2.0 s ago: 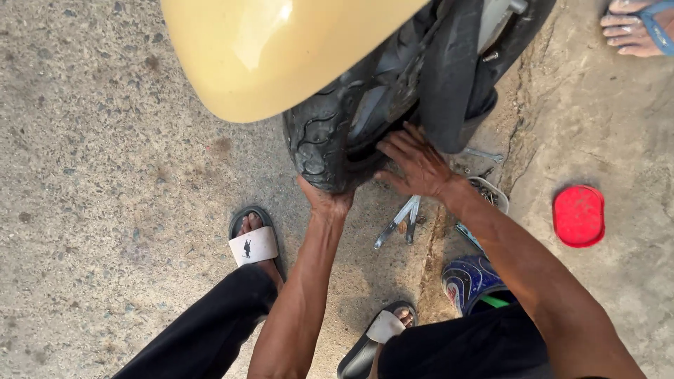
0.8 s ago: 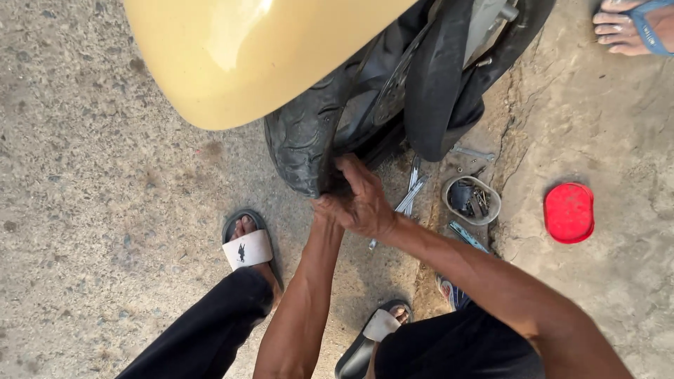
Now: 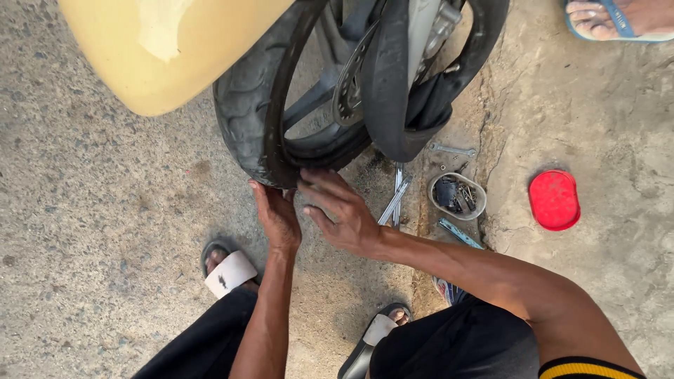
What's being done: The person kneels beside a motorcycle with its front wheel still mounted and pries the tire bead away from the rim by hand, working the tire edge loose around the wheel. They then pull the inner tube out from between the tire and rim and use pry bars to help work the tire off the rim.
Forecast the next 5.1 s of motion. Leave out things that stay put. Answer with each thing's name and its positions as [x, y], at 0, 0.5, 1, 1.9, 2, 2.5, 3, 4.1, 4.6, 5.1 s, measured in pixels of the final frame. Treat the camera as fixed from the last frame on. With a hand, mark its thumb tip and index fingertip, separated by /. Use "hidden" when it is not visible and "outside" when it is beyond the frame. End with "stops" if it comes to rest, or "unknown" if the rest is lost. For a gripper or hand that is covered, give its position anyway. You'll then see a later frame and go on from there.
black rubber inner tube: [416, 79] [426, 71] [413, 122] [383, 112] [384, 104] [379, 107] [363, 132] [349, 144] [350, 153] [367, 142]
motorcycle front wheel with black tire: [337, 63] [340, 94] stops
left hand: [251, 186]/[264, 163] [406, 163]/[385, 142] [307, 80]/[300, 87] [323, 168]/[288, 139] [321, 171]/[283, 142] [306, 165]/[294, 151] [301, 101]/[296, 102] [362, 185]/[367, 163] [352, 178]/[357, 194] [382, 171]/[386, 169]
right hand: [308, 211]/[309, 191] [463, 41]/[506, 4] [515, 70]/[513, 76] [425, 139]/[436, 126] [427, 129]/[446, 108] [421, 108]/[430, 105] [397, 165]/[397, 159] [404, 160]/[405, 157] [398, 157]/[399, 147] [401, 159]/[405, 152]

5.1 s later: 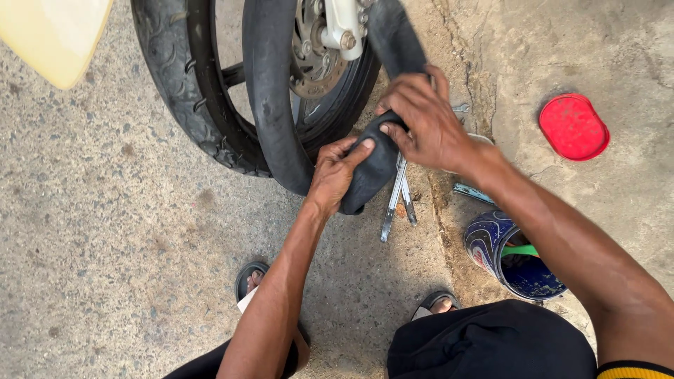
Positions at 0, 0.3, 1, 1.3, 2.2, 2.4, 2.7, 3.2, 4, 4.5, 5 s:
black rubber inner tube: [332, 100] [327, 100] [323, 100] [323, 101] [322, 100] [321, 101] [318, 99] [319, 93] [318, 95] [316, 89] [317, 87]
left hand: [373, 146]/[379, 145] [366, 142]/[379, 146] [376, 147]/[378, 150] [380, 152]/[380, 156] [374, 156]/[378, 161] [369, 157]/[375, 159] [356, 163]/[361, 162] [367, 113]/[371, 124] [371, 124]/[378, 128] [362, 130]/[368, 133] [382, 154]/[375, 140]
right hand: [387, 127]/[389, 117] [398, 152]/[402, 145] [393, 155]/[405, 166] [391, 156]/[411, 168] [392, 158]/[385, 151] [401, 139]/[398, 143] [396, 129]/[392, 132] [390, 133]/[396, 137] [389, 137]/[392, 126] [394, 127]/[391, 125] [396, 56]/[394, 71]

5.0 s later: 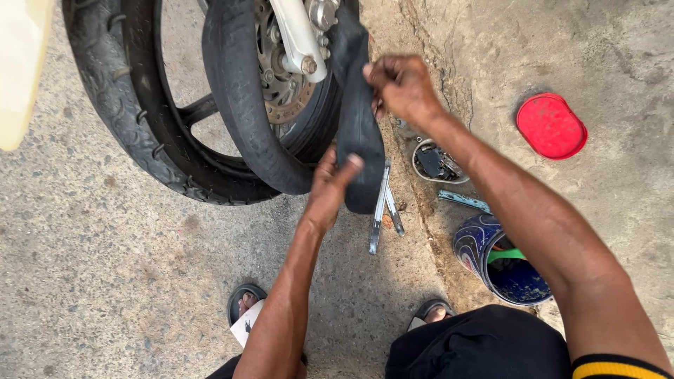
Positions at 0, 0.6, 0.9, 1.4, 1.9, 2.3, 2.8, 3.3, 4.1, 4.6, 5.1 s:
black rubber inner tube: [293, 105] [295, 114] [302, 120] [311, 116] [310, 123] [318, 128] [318, 129] [315, 128] [315, 130] [319, 131] [321, 133]
small dark valve core tool: [442, 127] [446, 124] [435, 128] [429, 129] [384, 172] [369, 190] [366, 196] stops
left hand: [363, 166]/[356, 152] [368, 222]/[360, 204] [343, 221]/[344, 205] [370, 200]/[369, 201] [348, 204]/[346, 205] [363, 203]/[358, 192] [363, 207]/[361, 199] [358, 206]/[357, 198] [361, 206]/[359, 197] stops
right hand: [368, 69]/[367, 84] [444, 114]/[441, 111] [425, 124]/[433, 119] [421, 123]/[424, 121] [383, 172]/[378, 171] [380, 188]/[372, 187] [377, 195]/[374, 194] [381, 193]/[369, 193] [411, 149]/[399, 151] [380, 196]/[365, 188] [375, 197]/[363, 187]

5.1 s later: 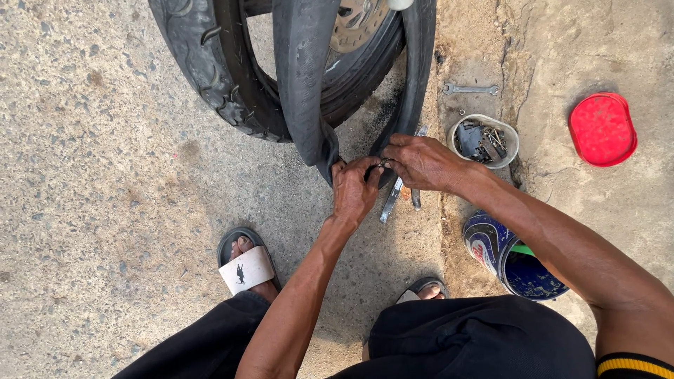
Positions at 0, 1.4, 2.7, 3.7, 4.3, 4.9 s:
right hand: [396, 165]/[385, 152] [378, 163]/[388, 157] [383, 163]/[385, 158] [387, 168]/[395, 161] [388, 164]/[399, 163] [396, 155]/[401, 159]

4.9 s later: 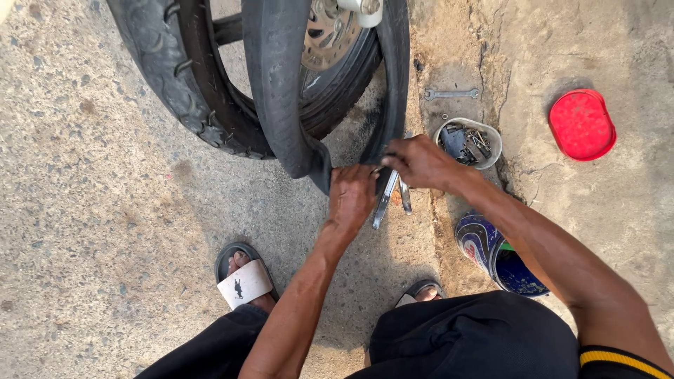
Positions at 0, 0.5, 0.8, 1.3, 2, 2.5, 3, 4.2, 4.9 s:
black rubber inner tube: [326, 88] [332, 65] [331, 58] [329, 42] [340, 45] [332, 64] stops
small dark valve core tool: [381, 165] [464, 102] hidden hidden hidden hidden hidden hidden hidden
left hand: [371, 175]/[372, 173] [367, 173]/[365, 164] [328, 117]/[283, 78] [239, 27]/outside [268, 38]/outside [373, 45]/[369, 9] [387, 68]/[388, 37] [365, 110]/[376, 66] [370, 112]/[379, 68]
right hand: [385, 161]/[390, 165] [460, 111]/[461, 110] [402, 59]/[415, 33] outside [417, 6]/outside [445, 54]/[451, 50] [472, 71]/[475, 67] [405, 78]/[409, 38] [407, 88]/[415, 55]

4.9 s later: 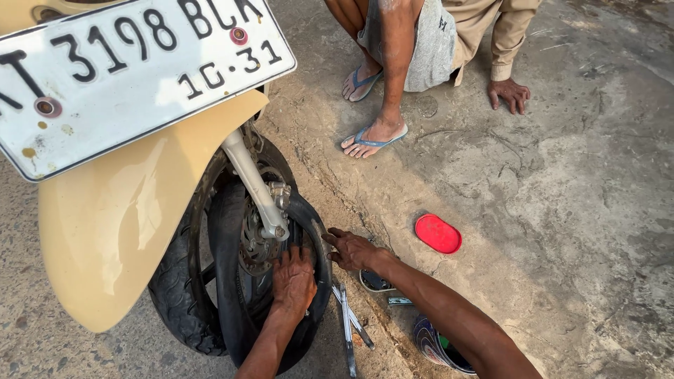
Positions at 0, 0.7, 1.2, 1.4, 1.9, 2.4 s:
flat steel pry bar: [347, 332] [347, 332] [347, 332] [347, 332] [347, 329] [357, 303]
flat steel pry bar: [354, 319] [354, 319] [354, 319] [354, 319] [348, 322] [346, 300]
left hand: [309, 280]/[303, 250] [308, 282]/[303, 252] [315, 298]/[312, 276] [342, 318]/[330, 301] [353, 325]/[335, 324] [358, 314]/[340, 312]
right hand: [326, 254]/[322, 233] [324, 255]/[319, 234] [412, 279]/[402, 256] [461, 319]/[454, 289] [467, 327]/[461, 304] [455, 307]/[450, 289]

